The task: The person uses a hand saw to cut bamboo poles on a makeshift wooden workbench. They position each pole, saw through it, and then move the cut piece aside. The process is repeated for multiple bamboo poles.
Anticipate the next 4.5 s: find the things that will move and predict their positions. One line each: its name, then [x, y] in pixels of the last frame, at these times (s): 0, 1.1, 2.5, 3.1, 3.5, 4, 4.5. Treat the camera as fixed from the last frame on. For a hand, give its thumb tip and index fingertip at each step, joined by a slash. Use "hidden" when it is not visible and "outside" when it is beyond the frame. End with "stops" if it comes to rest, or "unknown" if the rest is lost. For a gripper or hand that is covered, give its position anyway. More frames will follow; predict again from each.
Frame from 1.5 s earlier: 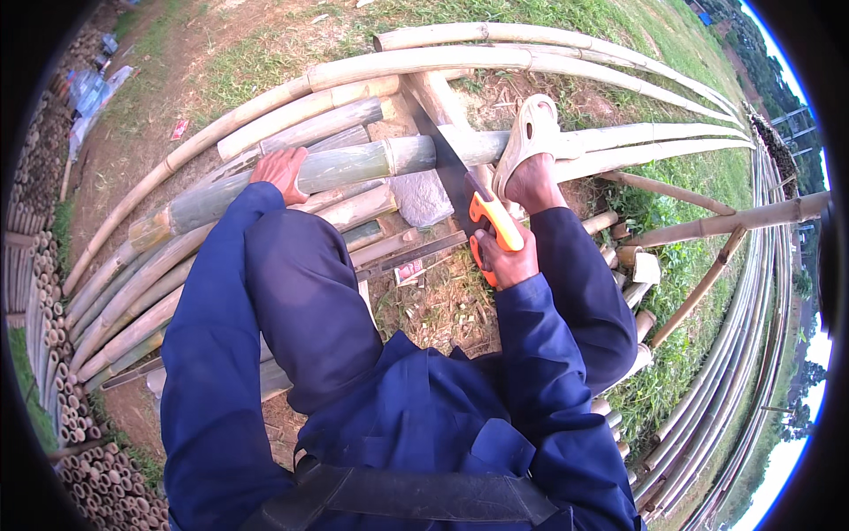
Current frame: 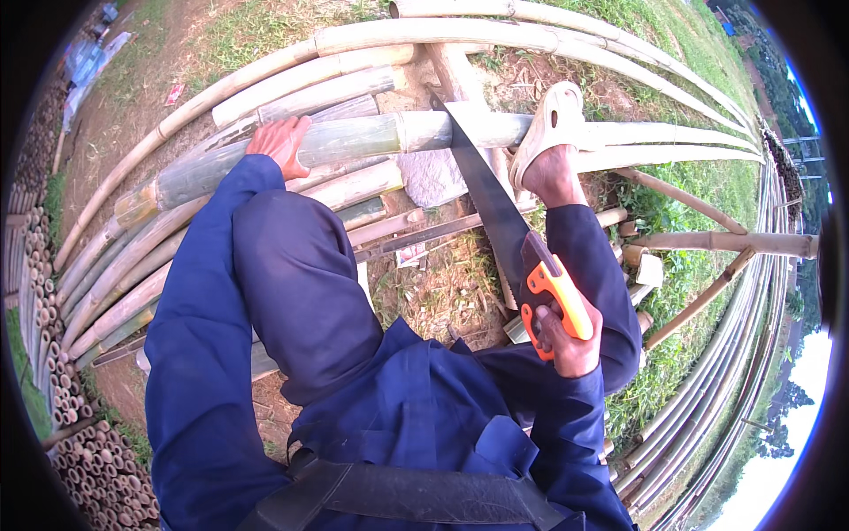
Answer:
hand saw with orange handle: [511, 239] [519, 233] [496, 209] [510, 233] [459, 145] [462, 156] [487, 224]
thick green bamboo section: [279, 153] [281, 155] [281, 168] [287, 166] [304, 171] stops
left hand: [303, 170]/[305, 123] [303, 170]/[304, 123] [301, 180]/[302, 133] [304, 178]/[306, 133] [312, 187]/[313, 144] stops
right hand: [538, 301]/[539, 279] [545, 289]/[548, 269] [524, 266]/[524, 242] [538, 294]/[538, 269] [480, 210]/[483, 197] [481, 228]/[487, 218] [503, 282]/[507, 262]

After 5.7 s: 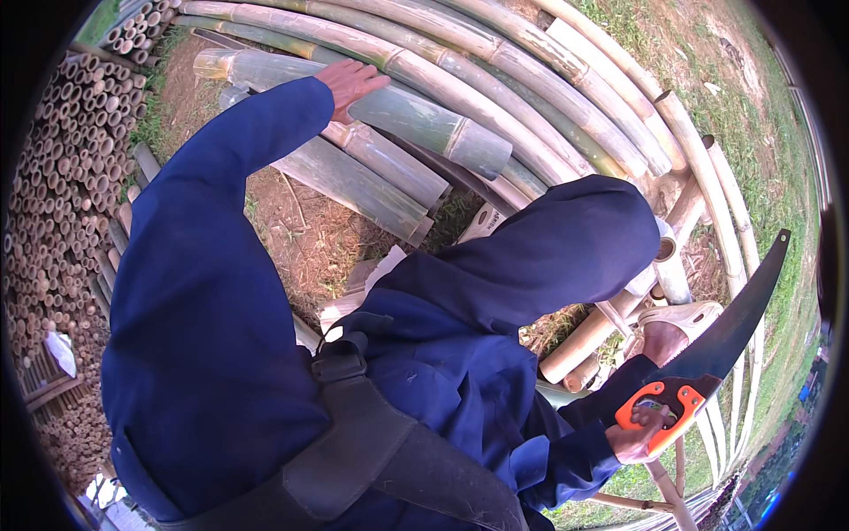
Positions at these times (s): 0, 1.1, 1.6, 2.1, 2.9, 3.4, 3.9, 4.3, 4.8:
hand saw with orange handle: [716, 348] [715, 488] [600, 522] [569, 484] [577, 366] [610, 377] stops
thick green bamboo section: [365, 104] [352, 137] hidden hidden hidden [371, 115] [371, 115] [371, 115] hidden
pale grey-green bamboo section: [671, 272] [671, 272] [671, 272] [671, 272] [671, 272] [671, 272] [672, 297] [689, 356] [550, 468]
left hand: [345, 118]/[385, 80] [343, 154]/[388, 102] [581, 144]/[596, 118] [599, 159]/[610, 149] [539, 177]/[574, 130] [525, 206]/[548, 161] [516, 200]/[533, 154] [517, 199]/[531, 153] [520, 188]/[546, 148]
right hand: [663, 402]/[668, 396] outside outside [527, 507]/[522, 508] [514, 349]/[522, 355] [657, 329]/[644, 326] [680, 280]/[661, 282] [703, 363]/[693, 345] [534, 465]/[526, 463]

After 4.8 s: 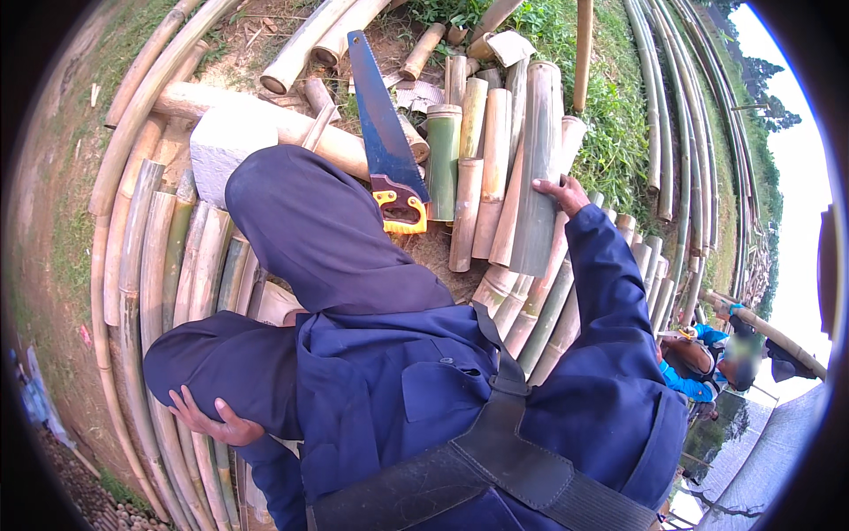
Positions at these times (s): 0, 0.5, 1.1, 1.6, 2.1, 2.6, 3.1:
pale grey-green bamboo section: [539, 166] [543, 212] [541, 209] [545, 203] [548, 178] stops
left hand: [215, 396]/[181, 384] [210, 379]/[176, 366] [214, 379]/[180, 362] [217, 382]/[184, 365] [209, 369]/[169, 356] [155, 347]/[149, 334] [118, 270]/[111, 274]
right hand: [537, 184]/[542, 183] [530, 233]/[550, 230] [530, 220]/[562, 218] [532, 207]/[574, 203] [445, 183]/[468, 152] [317, 247]/[320, 149] [270, 179]/[255, 127]

